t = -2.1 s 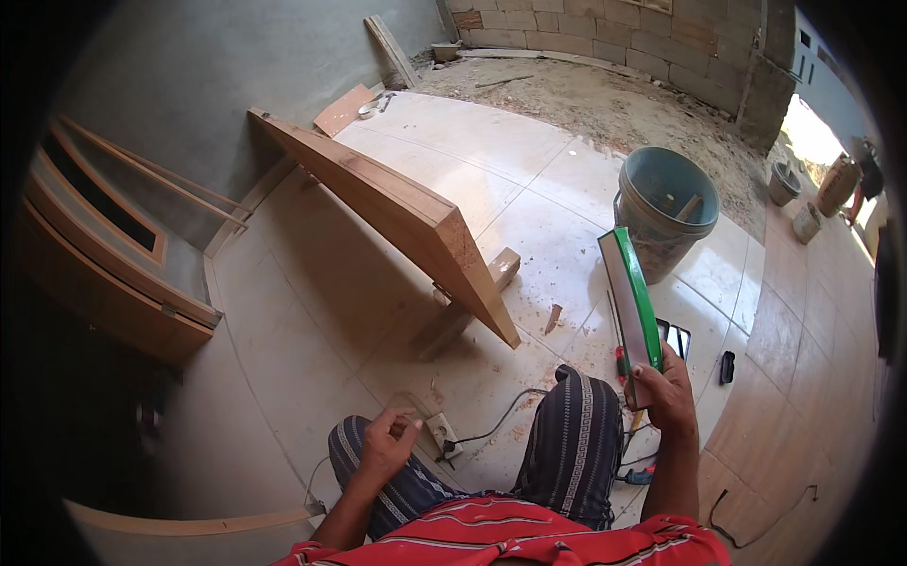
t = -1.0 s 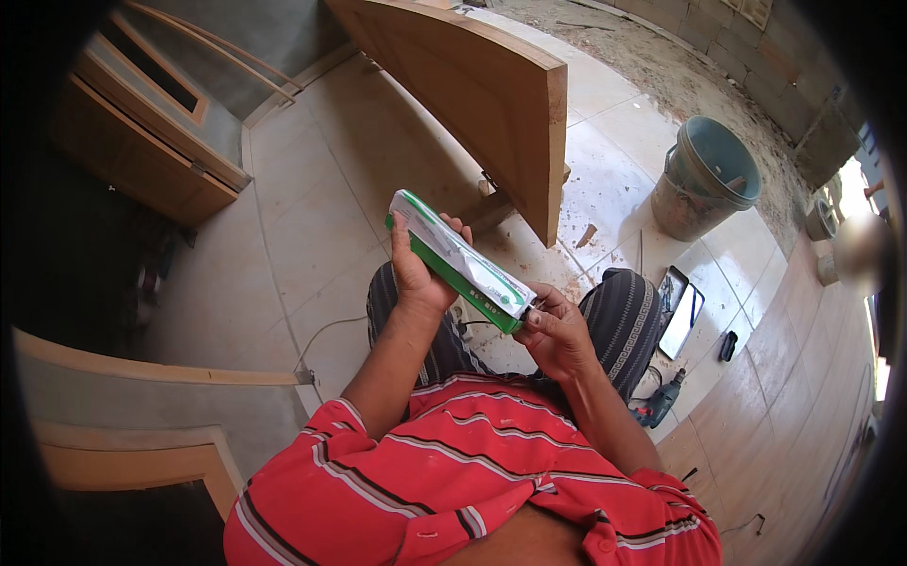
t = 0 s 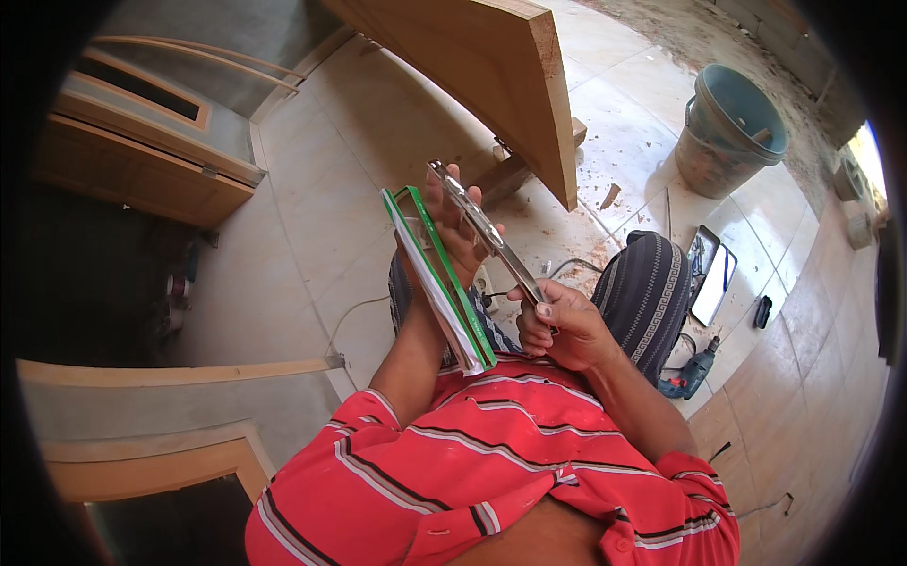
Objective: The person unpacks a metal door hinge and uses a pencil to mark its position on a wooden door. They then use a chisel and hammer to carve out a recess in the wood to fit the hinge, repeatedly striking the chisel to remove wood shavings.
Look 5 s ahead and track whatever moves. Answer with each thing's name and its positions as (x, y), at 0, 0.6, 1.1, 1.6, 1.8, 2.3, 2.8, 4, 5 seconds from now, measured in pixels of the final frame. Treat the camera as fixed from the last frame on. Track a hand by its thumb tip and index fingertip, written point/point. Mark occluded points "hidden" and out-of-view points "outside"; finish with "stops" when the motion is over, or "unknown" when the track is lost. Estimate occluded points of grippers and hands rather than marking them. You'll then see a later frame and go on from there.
green and white cardboard box: (439, 280) (459, 284) (477, 289) (468, 264) (474, 274) (475, 279) (488, 290) (486, 294) (506, 300)
long shiny metal flush bolt: (489, 238) (510, 242) (483, 252) (502, 238) (515, 232) (524, 234) (522, 296) hidden hidden
small clear packet of screws: hidden hidden hidden hidden (492, 281) (465, 242) (485, 250) (486, 266) (509, 269)
left hand: (397, 213)/(429, 169) (419, 232)/(465, 176) (448, 229)/(471, 225) (445, 233)/(474, 233) (455, 245)/(483, 240) (477, 260)/(487, 254) (490, 269)/(503, 263) (496, 279)/(500, 276) (518, 291)/(519, 282)
right hand: (544, 305)/(512, 297) (505, 324)/(513, 306) (511, 312)/(513, 293) (514, 295)/(513, 277) (524, 288)/(523, 270) (542, 288)/(534, 286) (525, 300)/(511, 305) (519, 345)/(513, 329) (513, 275)/(516, 263)

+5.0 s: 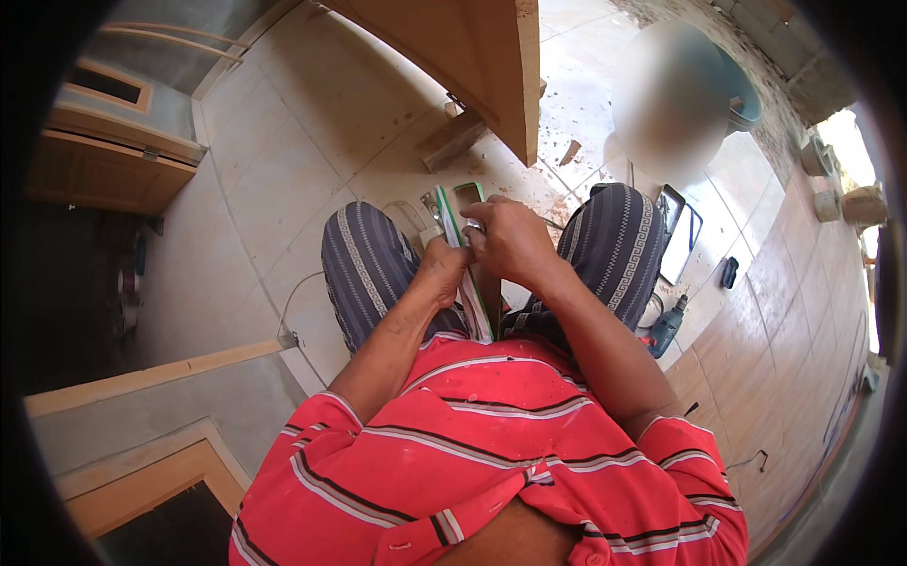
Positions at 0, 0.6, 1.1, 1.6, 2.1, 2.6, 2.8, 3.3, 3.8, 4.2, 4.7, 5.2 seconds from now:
green and white cardboard box: (468, 262) (455, 258) (433, 267) (424, 289) (425, 297) (421, 289) (431, 279) (439, 220) (440, 218) (434, 227) (525, 158) (723, 282)
long shiny metal flush bolt: hidden hidden hidden hidden hidden hidden hidden hidden hidden hidden (427, 231) (446, 230)
small clear packet of screws: (472, 226) (513, 217) (672, 266) hidden hidden hidden hidden hidden hidden hidden hidden hidden
small metal socket piece: (505, 226) (505, 226) (505, 226) (505, 226) (506, 224) (597, 221) (668, 234) hidden hidden hidden hidden hidden
left hand: (481, 251)/(481, 242) (467, 260)/(468, 247) (446, 264)/(444, 252) (433, 275)/(432, 270) (442, 277)/(446, 277) (444, 265)/(451, 269) (446, 260)/(448, 263) (423, 200)/(438, 190) (442, 210)/(448, 202) (427, 221)/(434, 209) (387, 201)/(421, 186) (444, 211)/(446, 188)
right hand: (477, 233)/(479, 220) (508, 212)/(514, 213) (682, 258)/(675, 256) (635, 242)/(635, 242) (509, 232)/(511, 224) (587, 220)/(591, 222) (657, 226)/(664, 232) (636, 237)/(638, 206) (517, 270)/(488, 275) (486, 281)/(477, 246) (586, 240)/(565, 205) (711, 307)/(709, 305)

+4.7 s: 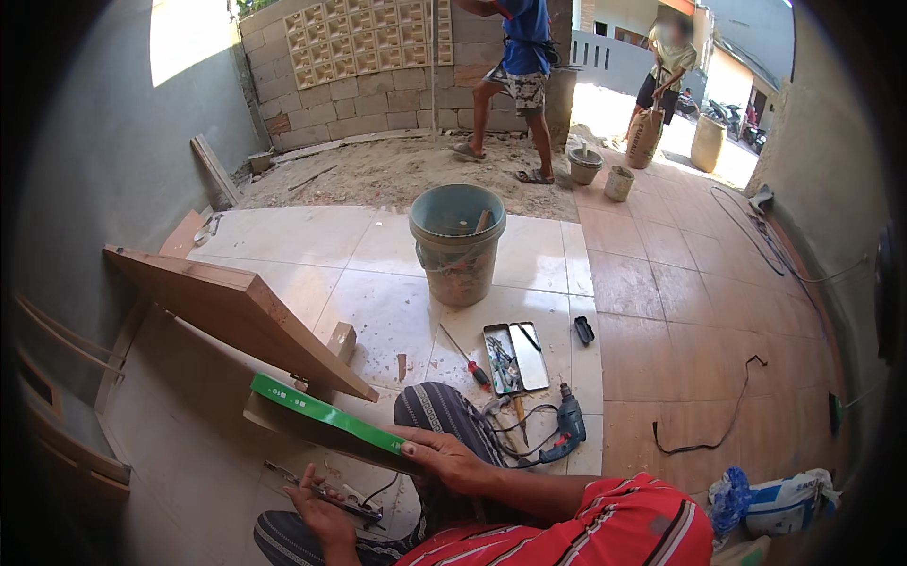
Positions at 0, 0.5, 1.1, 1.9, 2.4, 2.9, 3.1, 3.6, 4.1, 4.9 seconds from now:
green and white cardboard box: (335, 422) (571, 346) (631, 409) stops
long shiny metal flush bolt: (326, 494) (335, 487) (341, 466) (315, 485) (292, 477) (259, 465) (258, 464) (362, 472) (368, 431) (347, 310)
left hand: (286, 487)/(303, 465) (324, 476)/(318, 459) (337, 455)/(330, 440) (273, 475)/(279, 458) (257, 480)/(244, 458) (227, 465)/(210, 442) (243, 466)/(219, 441) (363, 472)/(366, 461) (346, 464)/(350, 439) (277, 310)/(255, 274)
right hand: (407, 442)/(384, 429) (582, 367)/(582, 367) (462, 341)/(459, 331) (362, 498)/(356, 481) (348, 477)/(344, 464) (325, 470)/(319, 459) (319, 460)/(314, 448) (349, 419)/(331, 448) (355, 417)/(339, 416) (318, 287)/(316, 315)

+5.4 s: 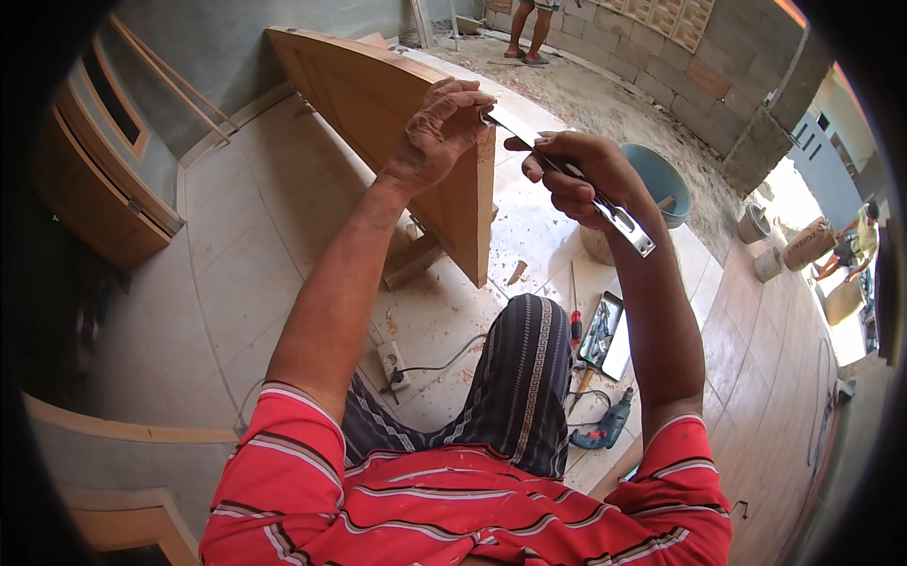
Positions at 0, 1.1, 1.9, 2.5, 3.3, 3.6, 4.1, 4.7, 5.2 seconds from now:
long shiny metal flush bolt: (570, 178) (546, 186) (536, 194) (527, 201) (515, 226) (533, 209) (521, 224) (407, 192) (383, 200)
left hand: (484, 128)/(493, 101) (474, 139)/(477, 107) (475, 138)/(479, 107) (467, 142)/(458, 112) (451, 152)/(434, 130) unknown
right hand: (546, 138)/(536, 169) (529, 143)/(516, 172) (538, 144)/(525, 161) (528, 139)/(516, 161) (501, 163)/(482, 183) (503, 163)/(487, 187) (499, 163)/(487, 178) (451, 125)/(426, 138) (576, 167)/(555, 172)

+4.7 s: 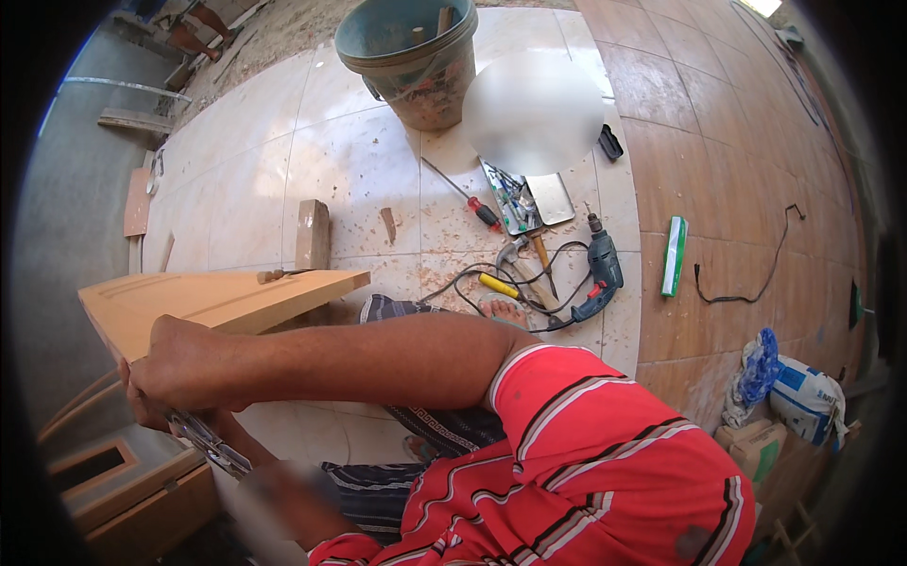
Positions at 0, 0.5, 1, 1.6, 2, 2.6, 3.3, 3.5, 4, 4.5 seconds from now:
long shiny metal flush bolt: (198, 434) (204, 441) (269, 416) (262, 445) (264, 351) (228, 328) (244, 347) (247, 349) (248, 347) (263, 345)
black pencil with silver end: hidden hidden hidden (543, 148) (462, 112) (147, 381) (168, 373) (171, 368) (170, 366) (158, 321)
left hand: (168, 392)/(135, 382) (152, 370)/(135, 373) (166, 366)/(142, 377) (166, 367)/(142, 378) (168, 351)/(141, 362) (161, 347)/(138, 356) (170, 354)/(142, 361) (172, 352)/(142, 362) (171, 347)/(142, 366) (171, 345)/(141, 363)
right hand: (145, 379)/(157, 393) (246, 193)/(250, 209) (538, 148)/(540, 142) (543, 150)/(544, 151) (456, 121)/(461, 121) (136, 346)/(157, 333) (153, 363)/(166, 353) (155, 362)/(168, 351) (154, 360)/(166, 349) (132, 288)/(151, 302)

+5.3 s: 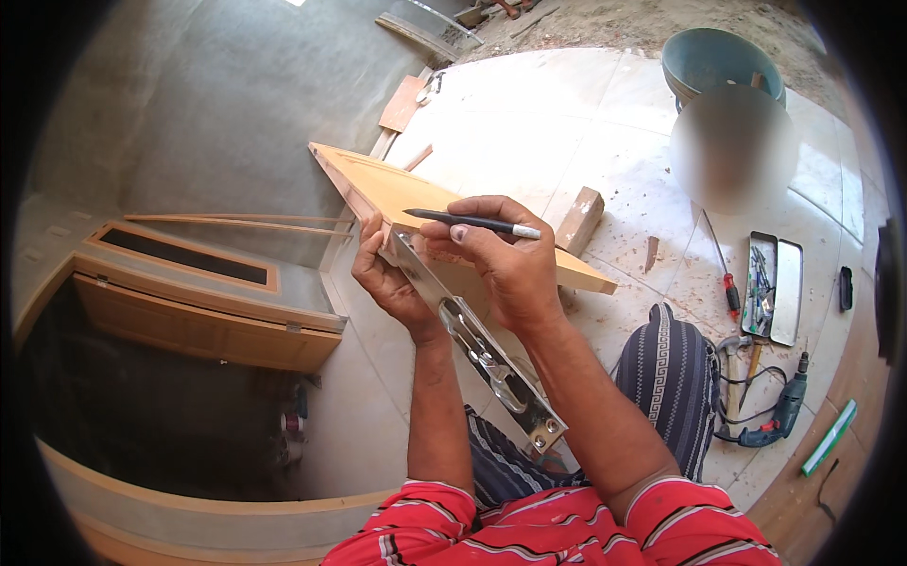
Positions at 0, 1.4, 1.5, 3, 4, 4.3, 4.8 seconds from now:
long shiny metal flush bolt: (476, 344) (467, 349) (468, 349) (514, 317) (541, 264) (542, 264) (540, 273)
black pencil with silver end: (473, 222) (462, 229) (462, 230) (535, 224) (439, 293) (440, 289) (433, 287)
right hand: (462, 217)/(455, 210) (443, 231)/(435, 229) (444, 231)/(436, 229) (529, 207)/(515, 201) (457, 311)/(417, 287) (456, 307)/(419, 284) (451, 302)/(416, 281)

